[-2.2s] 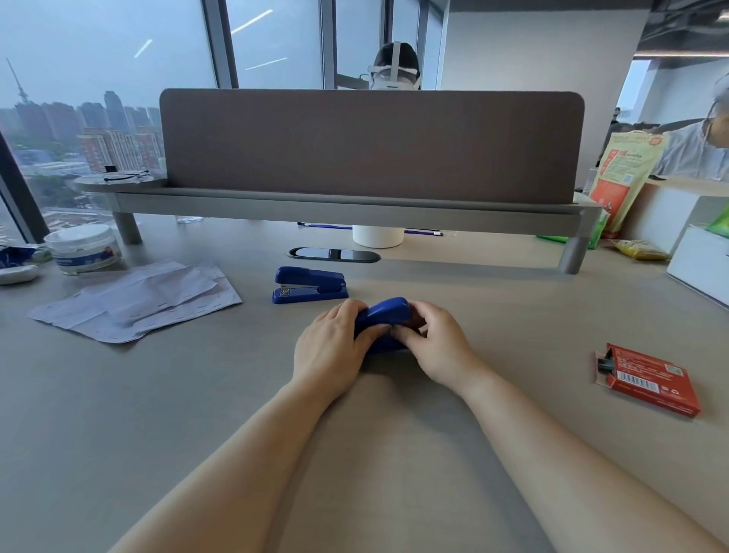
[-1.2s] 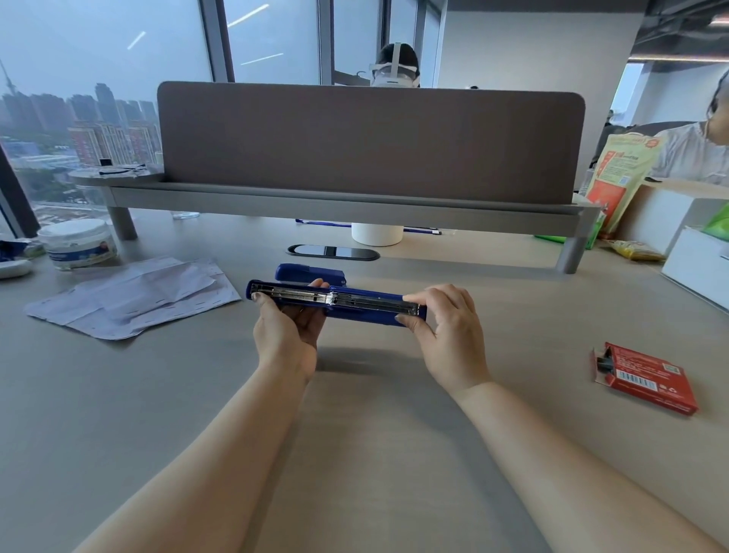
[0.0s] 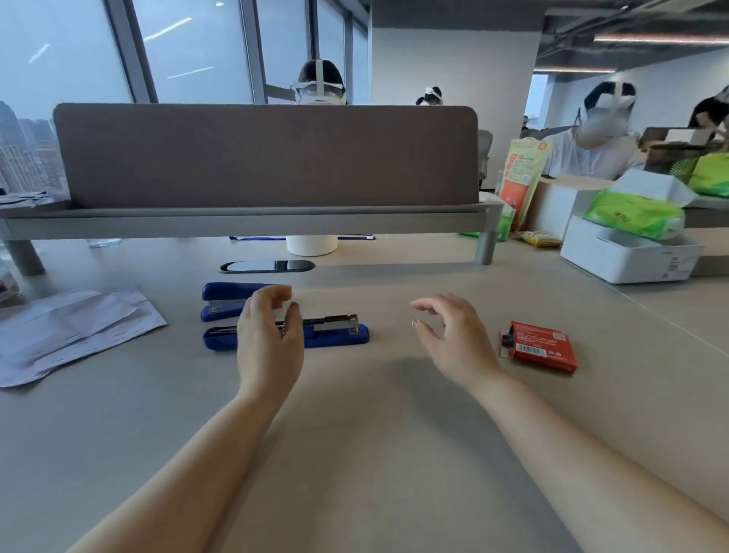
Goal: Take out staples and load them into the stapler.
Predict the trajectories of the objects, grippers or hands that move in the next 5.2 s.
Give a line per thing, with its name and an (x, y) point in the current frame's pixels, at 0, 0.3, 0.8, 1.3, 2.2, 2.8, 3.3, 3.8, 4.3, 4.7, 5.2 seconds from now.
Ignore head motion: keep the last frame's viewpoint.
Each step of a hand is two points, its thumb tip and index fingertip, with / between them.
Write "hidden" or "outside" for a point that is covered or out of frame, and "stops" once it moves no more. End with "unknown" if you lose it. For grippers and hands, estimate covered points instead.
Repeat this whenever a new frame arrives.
blue stapler: (310, 335) (310, 335) (310, 335) (310, 335) (310, 335) (310, 335) (310, 335) (299, 332) (300, 333) (300, 333) (291, 334)
red staple box: (541, 347) (536, 342) (528, 341) (523, 345) (523, 346) (515, 348) stops
strip of staples: hidden hidden (504, 344) (492, 349) (473, 343) (321, 325) (323, 318) (338, 315) (340, 317) (338, 317) hidden
left hand: (289, 304)/(289, 289) (456, 324)/(461, 310) (503, 343)/(507, 334) (496, 349)/(495, 345) (464, 347)/(464, 345) (306, 325)/(312, 327) (314, 323)/(312, 321) (296, 320)/(300, 310) (297, 320)/(300, 311) (297, 319)/(301, 312) (266, 316)/(241, 298)
right hand: (415, 322)/(411, 305) (521, 345)/(531, 315) (513, 361)/(517, 320) (512, 367)/(506, 329) (507, 345)/(508, 321) (348, 337)/(342, 306) (340, 325)/(340, 318) (351, 313)/(348, 309) (351, 317)/(348, 315) (350, 316)/(346, 317) (351, 330)/(352, 316)

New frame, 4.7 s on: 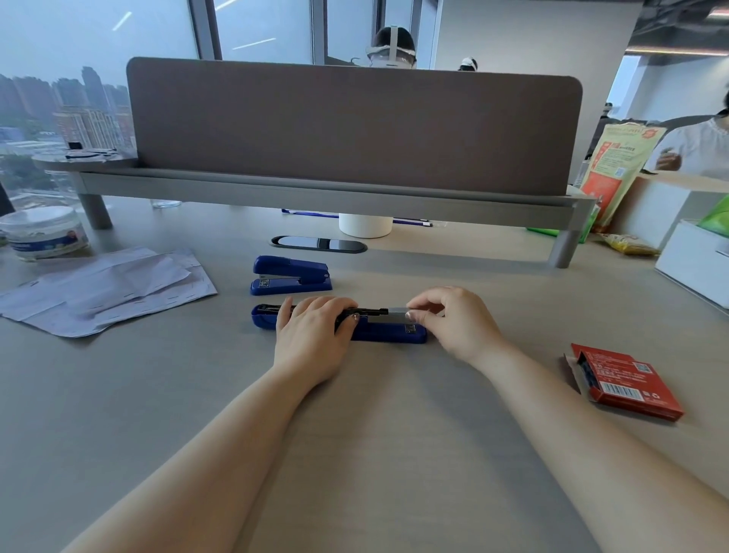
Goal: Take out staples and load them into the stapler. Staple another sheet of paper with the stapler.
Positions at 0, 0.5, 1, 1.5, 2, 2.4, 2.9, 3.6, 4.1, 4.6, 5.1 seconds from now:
blue stapler: (361, 326) (350, 325) (358, 323) (393, 317) (371, 331) (289, 341) (190, 324) (181, 327) (183, 329) (231, 325) (261, 315)
creased white paper sheet: (156, 293) (156, 293) (156, 293) (156, 293) (156, 293) (156, 293) (156, 293) (151, 290) (136, 287) (160, 309) (187, 319)
left hand: (353, 307)/(356, 299) (320, 299)/(296, 276) (294, 279)/(267, 240) (367, 322)/(374, 289) (349, 325)/(351, 309) (178, 334)/(167, 318) (119, 318)/(92, 309) (136, 318)/(108, 313) (130, 309)/(97, 287) (182, 333)/(196, 322) (166, 335)/(176, 325)
right hand: (410, 310)/(406, 311) (410, 327)/(412, 311) (401, 335)/(413, 332) (405, 343)/(419, 301) (396, 305)/(401, 285) (322, 306)/(330, 290) (202, 309)/(211, 272) (205, 313)/(207, 275) (202, 313)/(208, 275) (262, 313)/(256, 296) (297, 308)/(293, 297)

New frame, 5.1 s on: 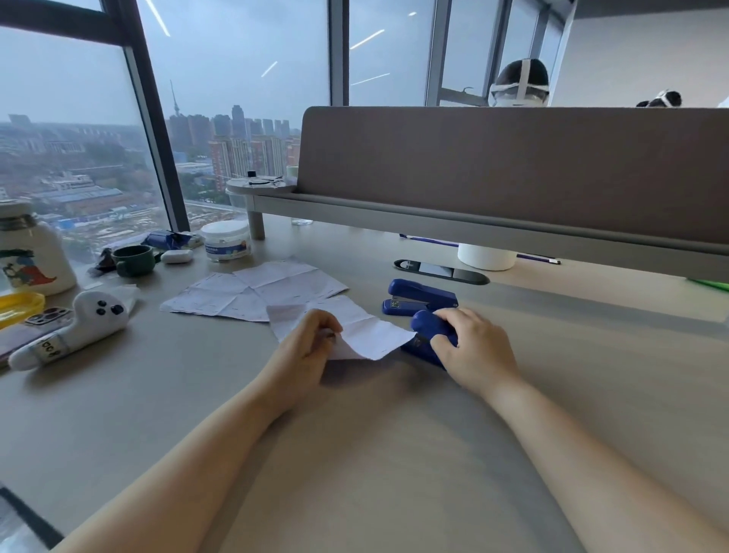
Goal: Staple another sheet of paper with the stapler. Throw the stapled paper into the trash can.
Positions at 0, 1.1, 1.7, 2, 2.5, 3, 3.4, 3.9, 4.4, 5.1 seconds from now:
blue stapler: (431, 339) (422, 351) (423, 351) (419, 352) (417, 351) (422, 346) (434, 327) (441, 316) (451, 313) (451, 313)
creased white paper sheet: (339, 327) (353, 342) (344, 331) (338, 334) (337, 335) (338, 333) (332, 331) (352, 320) (374, 346) (382, 336)
left hand: (328, 340)/(342, 333) (349, 379)/(353, 383) (390, 362)/(408, 326) (395, 364)/(407, 334) (414, 366)/(406, 341) (413, 379)/(403, 314) (381, 335)/(388, 332) (360, 317)/(357, 333) (391, 338)/(392, 331) (386, 337)/(379, 320)
right hand: (441, 334)/(432, 322) (413, 343)/(404, 330) (412, 347)/(403, 330) (415, 347)/(402, 333) (415, 352)/(407, 338) (429, 349)/(420, 325) (449, 333)/(445, 312) (452, 323)/(448, 300) (397, 340)/(407, 342) (406, 346)/(407, 343)

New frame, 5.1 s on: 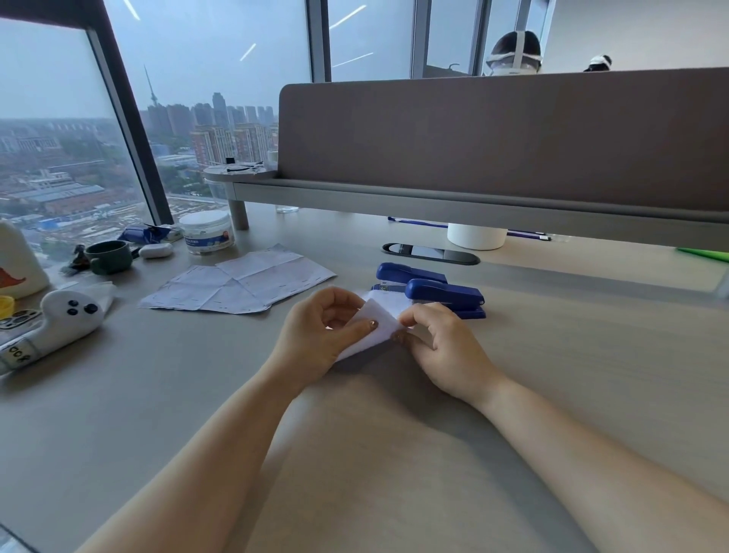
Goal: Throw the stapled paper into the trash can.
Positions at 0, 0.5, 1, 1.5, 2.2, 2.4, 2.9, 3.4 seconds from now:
creased white paper sheet: (370, 323) (398, 287) (377, 311) (383, 334) (378, 336) (375, 331) (225, 354) outside
left hand: (373, 323)/(365, 306) (343, 293)/(343, 281) (321, 290)/(317, 290) (317, 293)/(335, 289) (370, 337)/(352, 311) (358, 323)/(344, 337) (178, 363)/(177, 379) outside
right hand: (394, 332)/(396, 329) (441, 278)/(445, 281) (431, 285)/(429, 288) (440, 290)/(428, 300) (405, 316)/(408, 310) (405, 318)/(404, 303) (280, 329)/(278, 338) outside

